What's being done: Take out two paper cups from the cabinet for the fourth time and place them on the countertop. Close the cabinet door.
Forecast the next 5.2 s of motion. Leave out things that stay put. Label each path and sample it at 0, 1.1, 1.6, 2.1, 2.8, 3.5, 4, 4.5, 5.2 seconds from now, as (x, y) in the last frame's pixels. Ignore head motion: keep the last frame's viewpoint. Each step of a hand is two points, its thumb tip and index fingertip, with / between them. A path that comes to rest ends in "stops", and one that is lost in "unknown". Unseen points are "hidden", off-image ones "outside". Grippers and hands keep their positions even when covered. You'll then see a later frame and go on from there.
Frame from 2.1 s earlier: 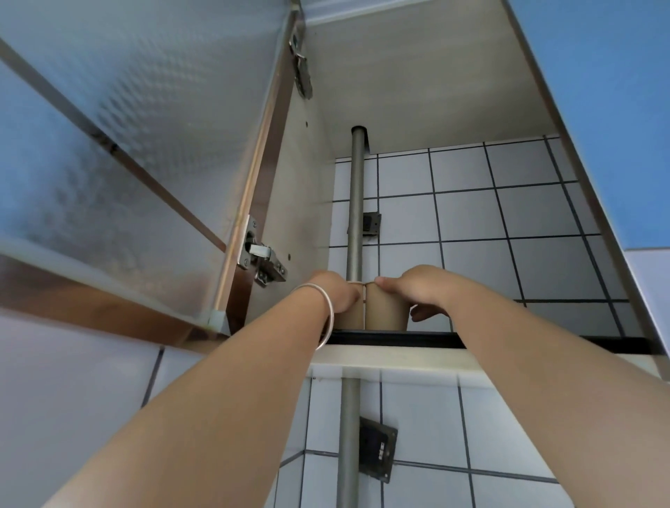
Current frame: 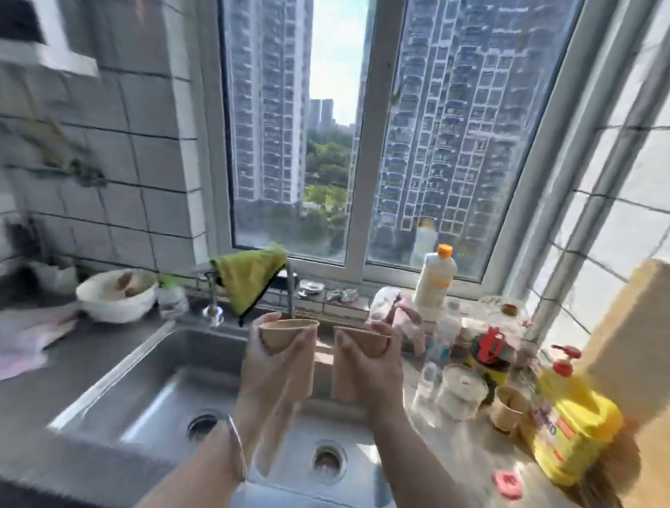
brown paper cup: (290, 358) outside outside outside outside outside outside hidden hidden
brown paper cup: (358, 362) outside outside outside outside outside outside hidden hidden
left hand: (311, 329)/(283, 313) outside outside outside outside outside outside (105, 358)/(102, 339) outside/(642, 317)
right hand: (334, 336)/(365, 325) outside outside outside outside outside outside (113, 358)/(135, 349) outside

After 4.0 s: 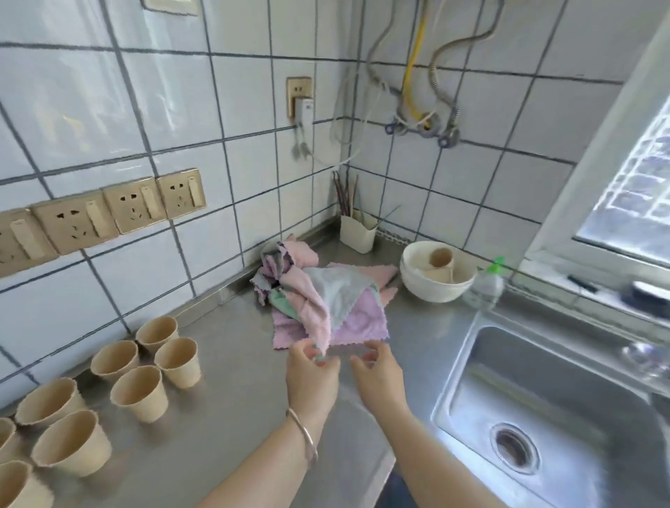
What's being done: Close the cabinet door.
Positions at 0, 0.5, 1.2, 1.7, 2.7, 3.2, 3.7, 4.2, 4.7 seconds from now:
left hand: (333, 356)/(318, 343) outside unknown
right hand: (353, 356)/(363, 343) outside unknown

